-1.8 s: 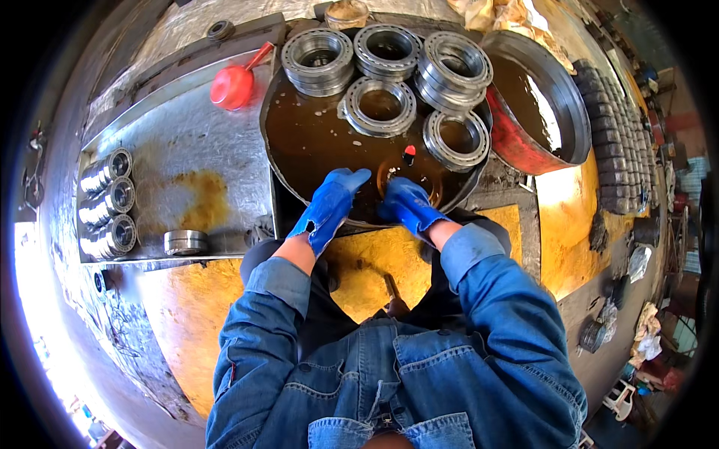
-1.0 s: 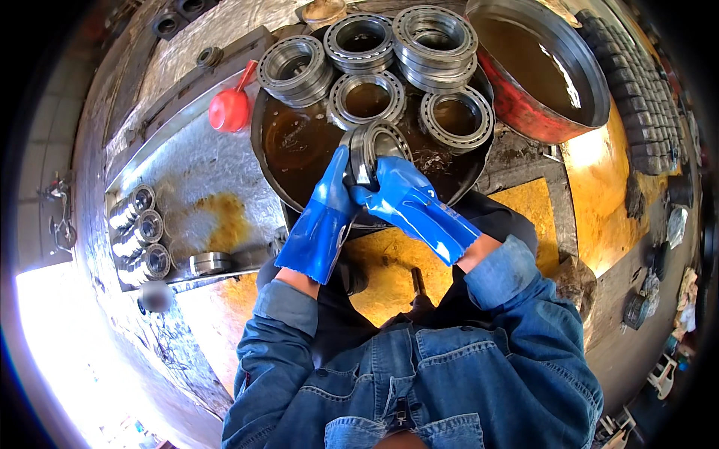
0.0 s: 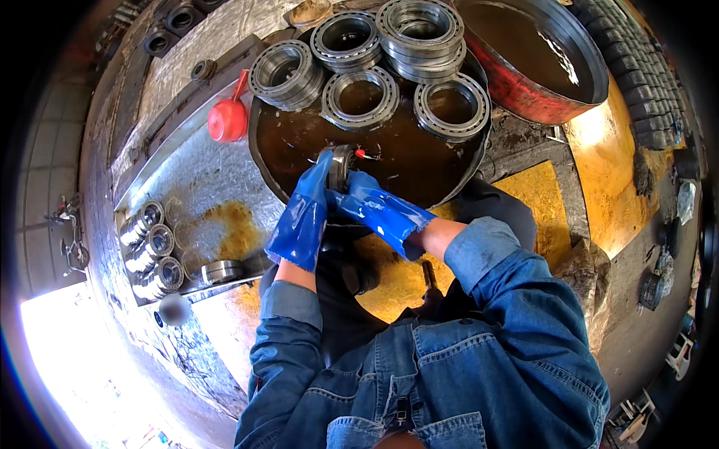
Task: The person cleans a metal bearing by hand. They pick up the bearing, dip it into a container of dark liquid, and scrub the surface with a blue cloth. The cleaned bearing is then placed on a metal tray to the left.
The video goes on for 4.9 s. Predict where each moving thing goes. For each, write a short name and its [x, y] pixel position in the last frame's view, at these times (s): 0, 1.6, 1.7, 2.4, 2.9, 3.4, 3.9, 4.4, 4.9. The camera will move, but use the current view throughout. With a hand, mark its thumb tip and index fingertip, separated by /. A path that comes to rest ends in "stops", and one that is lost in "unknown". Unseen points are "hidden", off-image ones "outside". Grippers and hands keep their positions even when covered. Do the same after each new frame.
steel roller bearing: [340, 168] [338, 156] [339, 158] [346, 152] [344, 159] stops
left hand: [321, 159]/[328, 157] [347, 164]/[343, 152] [350, 165]/[344, 153] [357, 163]/[346, 151] [346, 169]/[320, 162] [342, 167]/[317, 161] [339, 168]/[311, 163] [350, 165]/[318, 158] [347, 167]/[313, 161]
right hand: [324, 200]/[329, 184] [348, 176]/[340, 171] [349, 175]/[342, 170] [359, 172]/[353, 165] [357, 184]/[351, 179] [346, 183]/[343, 185] [349, 188]/[349, 190] [348, 180]/[340, 180] [331, 187]/[323, 180]

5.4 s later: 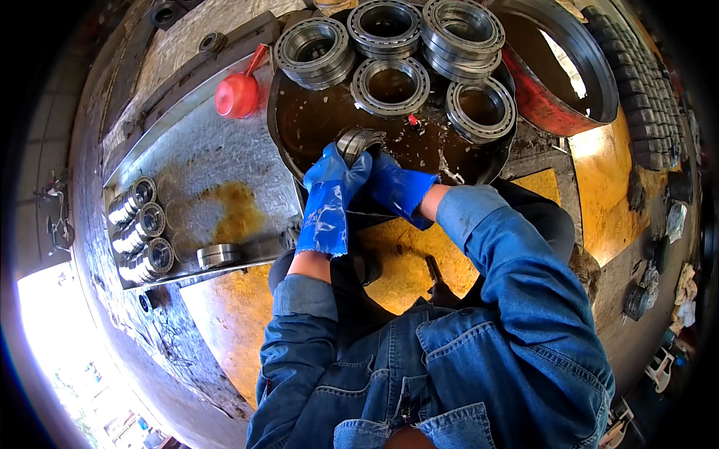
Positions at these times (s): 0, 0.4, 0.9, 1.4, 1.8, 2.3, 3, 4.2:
right hand: [354, 175]/[344, 169] [364, 183]/[358, 179] [368, 178]/[362, 174] [369, 181]/[366, 180] [355, 175]/[349, 166] [354, 175]/[351, 168] [391, 183]/[384, 171] [395, 163]/[384, 168]

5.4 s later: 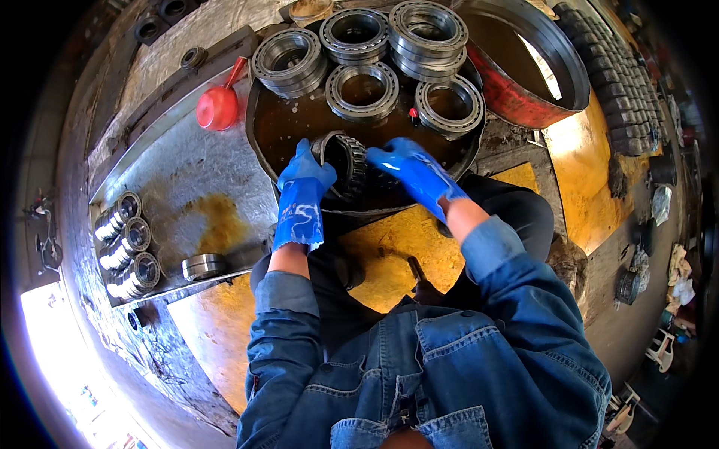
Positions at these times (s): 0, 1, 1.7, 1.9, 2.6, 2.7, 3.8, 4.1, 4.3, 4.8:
steel roller bearing: [339, 165] [342, 165] [334, 166] [331, 167] [329, 163] [324, 166] [328, 162] [324, 163] stops
black brush with red-tipped handle: [413, 117] [409, 118] [403, 136] [385, 119] [404, 141] [403, 141] [389, 179] [398, 169] [387, 154] [390, 134]
left hand: [324, 168]/[301, 143] [329, 171]/[305, 139] [330, 175]/[297, 144] [329, 175]/[294, 144] [328, 165]/[288, 148] [326, 165]/[288, 149] [326, 162]/[294, 151] [322, 163]/[288, 150] [318, 165]/[287, 144] [311, 171]/[305, 138]
right hand: [375, 156]/[386, 152] [396, 122]/[407, 124] [390, 134]/[390, 134] [386, 124]/[380, 124] [390, 142]/[393, 147] [390, 140]/[391, 146] [374, 180]/[370, 174] [378, 171]/[376, 173] [372, 158]/[370, 159] [377, 129]/[385, 131]

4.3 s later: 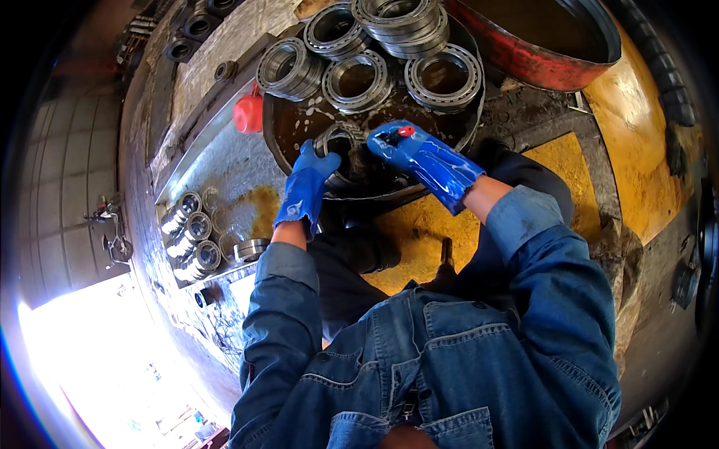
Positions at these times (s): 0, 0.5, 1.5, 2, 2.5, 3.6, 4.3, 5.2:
black brush with red-tipped handle: [383, 139] [400, 117] [392, 120] [398, 117] [402, 120] [399, 120] [374, 126] [375, 141]
left hand: [334, 155]/[308, 139] [327, 161]/[320, 132] [315, 148]/[324, 160] [326, 146]/[326, 140] [332, 143]/[336, 137] [335, 158]/[322, 151] [330, 167]/[334, 159] [333, 153]/[335, 141]
right hand: [371, 145]/[372, 146] [385, 114]/[398, 114] [385, 119]/[397, 123] [392, 116]/[405, 112] [394, 123]/[406, 121] [394, 124]/[401, 124] [365, 131]/[370, 137] [368, 144]/[371, 145]

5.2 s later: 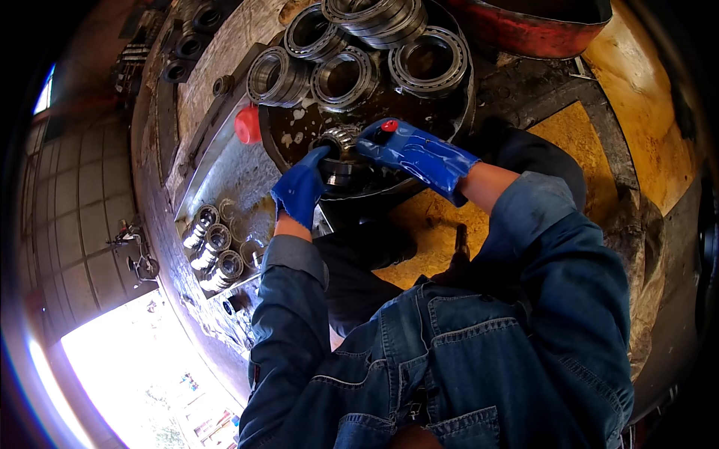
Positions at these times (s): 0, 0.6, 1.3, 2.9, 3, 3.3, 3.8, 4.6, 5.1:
black brush with red-tipped handle: [368, 137] [366, 124] [404, 86] [389, 83] [389, 83] [389, 83] [363, 104] [380, 120] [393, 138]
left hand: [329, 155]/[331, 143] [331, 157]/[325, 161] [343, 154]/[320, 145] [330, 151]/[319, 153] [329, 151]/[318, 154] [334, 153]/[322, 151] [339, 152]/[324, 142] [329, 152]/[324, 147] [330, 153]/[325, 150]
right hand: [360, 142]/[364, 142] [355, 128]/[359, 130] [386, 90]/[406, 88] [394, 122]/[422, 112] [395, 122]/[421, 113] [399, 113]/[410, 108] [343, 113]/[356, 109] [373, 123]/[383, 126] [382, 146]/[385, 139]

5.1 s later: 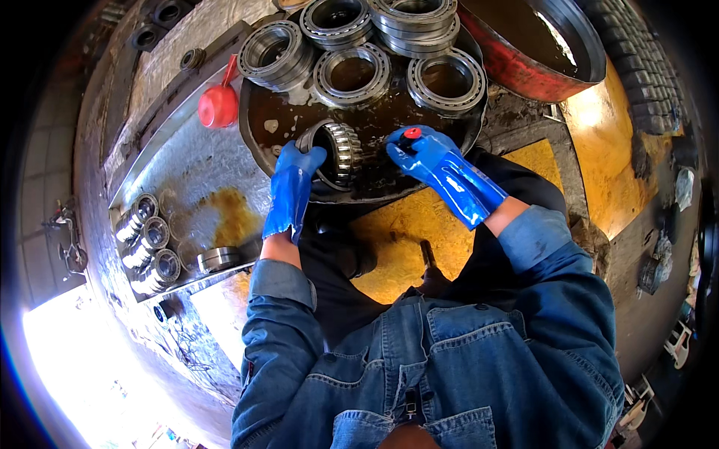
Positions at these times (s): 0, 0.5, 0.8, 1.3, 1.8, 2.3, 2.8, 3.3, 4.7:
black brush with red-tipped handle: [399, 146] [367, 136] [384, 118] [401, 111] [392, 118] [391, 112] [391, 116] [376, 105] [378, 121]
left hand: [320, 150]/[308, 146] [319, 152]/[302, 145] [318, 154]/[297, 140] [319, 164]/[329, 154] [302, 153]/[306, 138] [334, 162]/[332, 144] [317, 142]/[319, 135] [337, 149]/[321, 135] [321, 156]/[321, 157]
right hand: [389, 152]/[390, 146] [368, 144]/[364, 135] [372, 117]/[377, 116] [395, 113]/[401, 111] [395, 127]/[399, 127] [394, 124]/[397, 118] [393, 125]/[397, 121] [380, 101]/[373, 108] [372, 128]/[371, 131]

